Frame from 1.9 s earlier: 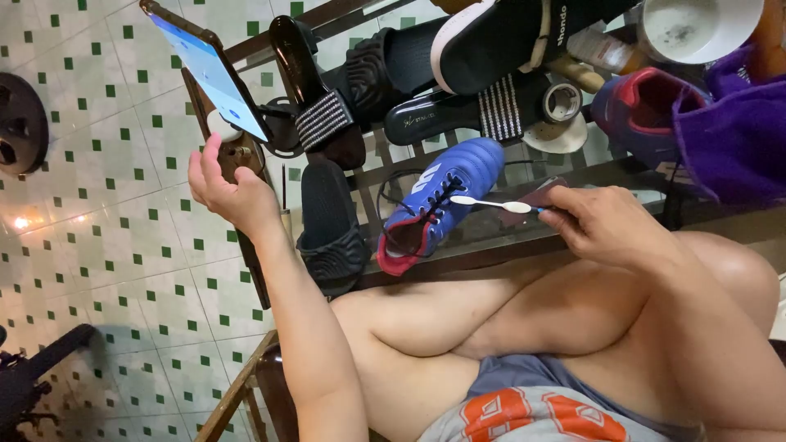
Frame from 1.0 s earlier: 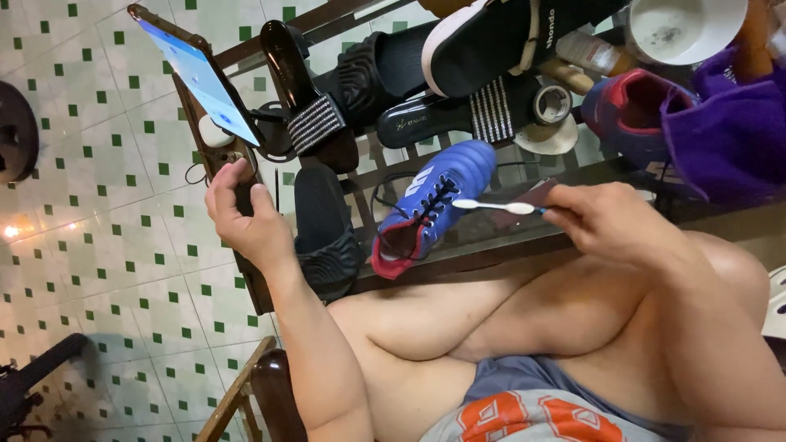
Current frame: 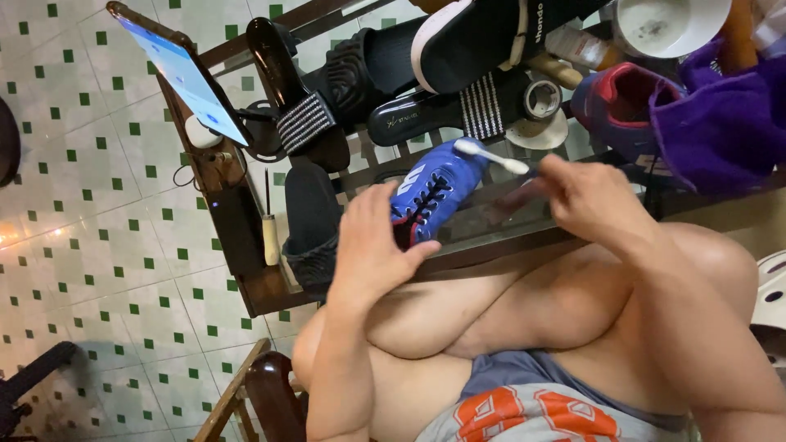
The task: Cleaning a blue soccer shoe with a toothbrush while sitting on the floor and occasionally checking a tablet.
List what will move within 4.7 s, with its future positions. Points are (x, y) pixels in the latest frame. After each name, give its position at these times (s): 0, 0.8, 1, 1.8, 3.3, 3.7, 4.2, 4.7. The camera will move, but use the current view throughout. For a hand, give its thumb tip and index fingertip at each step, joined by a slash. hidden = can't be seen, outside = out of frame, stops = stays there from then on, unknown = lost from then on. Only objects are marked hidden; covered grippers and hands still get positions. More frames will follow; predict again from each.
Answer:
white toothbrush: (515, 166) (503, 175) (509, 172) (464, 229) (510, 179) (494, 222) (497, 187) (524, 153)
left hand: (437, 247)/(395, 179) (430, 239)/(413, 200) (426, 242)/(411, 206) (420, 230)/(426, 232) (443, 242)/(395, 208) (453, 243)/(410, 204) (448, 241)/(407, 201) (446, 238)/(407, 198)
right hand: (543, 184)/(550, 187) (535, 199)/(533, 203) (540, 200)/(542, 202) (499, 248)/(500, 252) (539, 199)/(543, 203) (534, 221)/(536, 231) (537, 191)/(532, 205) (555, 170)/(559, 179)

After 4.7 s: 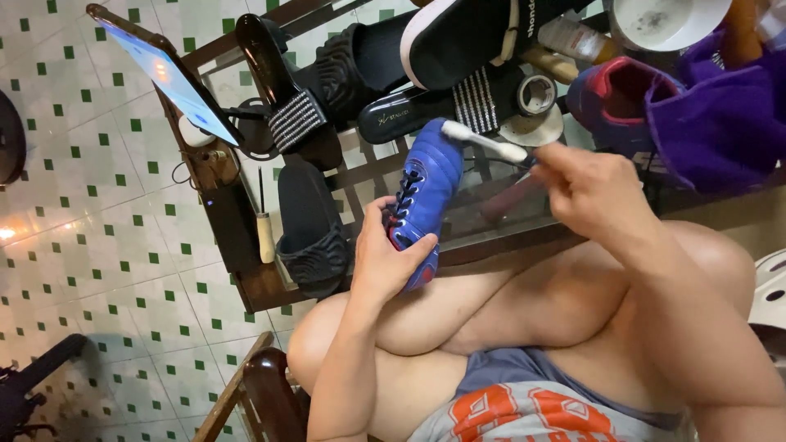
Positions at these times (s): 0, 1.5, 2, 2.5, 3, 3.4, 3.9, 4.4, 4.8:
blue soccer shoe with red lining: (424, 199) (414, 213) (414, 213) (421, 208) (401, 199) (405, 211) (395, 212) (404, 213) (406, 215)
white toothbrush: (512, 152) (502, 159) (505, 151) (505, 159) (472, 217) (476, 211) (474, 225) (480, 199) (472, 247)
left hand: (433, 240)/(395, 199) (219, 166)/(206, 128) (322, 199)/(312, 180) (421, 255)/(390, 201) (422, 257)/(385, 200) (416, 288)/(400, 212) (405, 267)/(411, 209) (398, 250)/(403, 232) (390, 263)/(396, 241)
right hand: (544, 170)/(548, 179) (535, 176)/(530, 164) (535, 167)/(530, 156) (541, 164)/(559, 176) (501, 216)/(502, 221) (509, 209)/(508, 221) (501, 226)/(492, 225) (509, 203)/(503, 214) (493, 240)/(508, 253)

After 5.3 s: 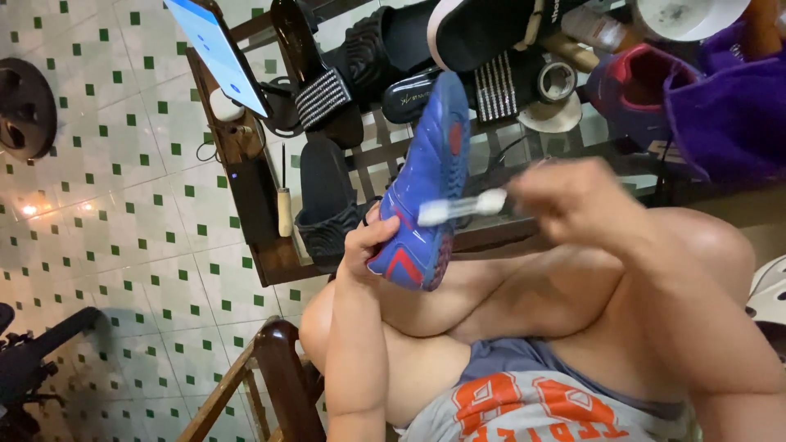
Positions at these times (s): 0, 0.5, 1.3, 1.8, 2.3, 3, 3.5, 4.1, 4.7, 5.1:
blue soccer shoe with red lining: (426, 184) (431, 194) (454, 173) (436, 162) (452, 176) (441, 187) stops
white toothbrush: (490, 201) (517, 155) (496, 202) (539, 141) (560, 115) (570, 97) (564, 100) stops
left hand: (397, 224)/(432, 188) (405, 231)/(437, 197) (446, 231)/(427, 170) (435, 221)/(406, 161) (441, 230)/(420, 174) (270, 68)/(195, 44) (279, 64)/(194, 50) (284, 63)/(196, 48) stops
right hand: (549, 211)/(518, 207) (574, 187)/(546, 172) (549, 205)/(539, 209) (580, 150)/(585, 166) (585, 138)/(595, 151) (591, 119)/(586, 122) (585, 121)/(582, 124) stops

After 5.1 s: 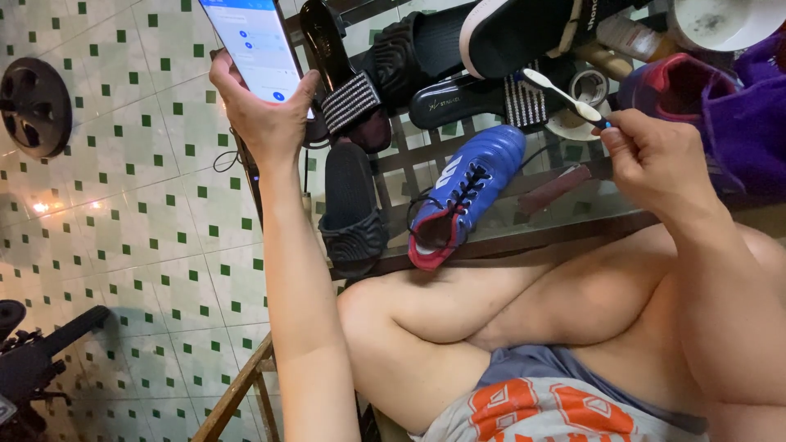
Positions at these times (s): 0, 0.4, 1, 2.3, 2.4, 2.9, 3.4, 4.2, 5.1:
white toothbrush: (587, 112) (587, 112) (585, 113) (585, 114) (584, 115) (583, 116) (588, 120) (576, 129) (568, 133)
left hand: (314, 70)/(229, 53) (313, 70)/(230, 52) (305, 79)/(232, 35) (261, 94)/(236, 71) (261, 94)/(235, 72) (238, 115)/(216, 112) (331, 206)/(347, 204) (367, 209)/(382, 219) (279, 162)/(266, 147)
right hand: (611, 133)/(604, 134) (610, 132)/(603, 133) (610, 132)/(604, 135) (609, 135)/(613, 143) (609, 136)/(613, 144) (609, 138)/(611, 142) (612, 141)/(622, 152) (601, 150)/(621, 165) (595, 154)/(611, 167)

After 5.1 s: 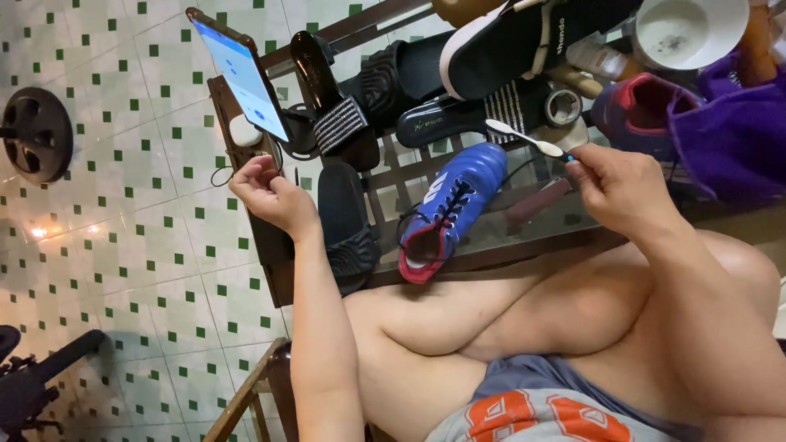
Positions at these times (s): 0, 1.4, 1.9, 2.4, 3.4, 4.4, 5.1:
blue soccer shoe with red lining: (451, 209) (451, 209) (451, 209) (451, 209) (466, 200) (460, 210) (475, 198)
white toothbrush: (549, 149) (548, 158) (547, 158) (550, 156) (531, 195) (564, 153) (520, 202)
left hand: (273, 182)/(260, 168) (295, 159)/(228, 145) (303, 154)/(240, 138) (293, 161)/(231, 156) (456, 270)/(428, 215) (455, 281)/(449, 223) (456, 267)/(442, 203)
right hand: (575, 168)/(591, 180) (577, 174)/(589, 185) (576, 173)/(585, 182) (577, 171)/(587, 182) (572, 183)/(542, 183) (617, 148)/(579, 149) (574, 197)/(544, 193)

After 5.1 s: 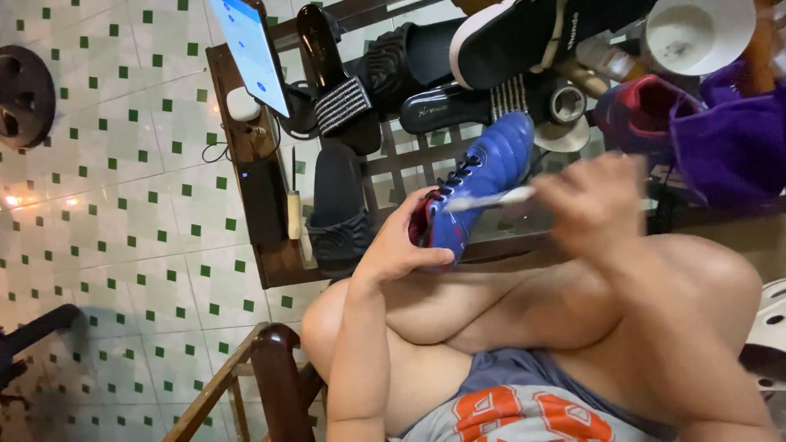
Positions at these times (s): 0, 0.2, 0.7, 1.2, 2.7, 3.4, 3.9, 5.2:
blue soccer shoe with red lining: (475, 187) (474, 182) (472, 176) (434, 169) (453, 174) (477, 189) (476, 188) (456, 161)
white toothbrush: (518, 194) (520, 187) (506, 200) (495, 233) (572, 151) (593, 120) (598, 117) (536, 168)
left hand: (452, 254)/(440, 190) (453, 260)/(443, 190) (453, 254)/(441, 187) (417, 215)/(421, 179) (435, 231)/(425, 188) (451, 249)/(439, 192) (447, 245)/(435, 187) (452, 229)/(417, 173)
right hand: (571, 192)/(543, 186) (570, 193)/(539, 179) (554, 195)/(525, 199) (541, 216)/(509, 221) (629, 176)/(612, 181) (629, 153)/(608, 128) (639, 150)/(619, 131) (572, 188)/(552, 168)

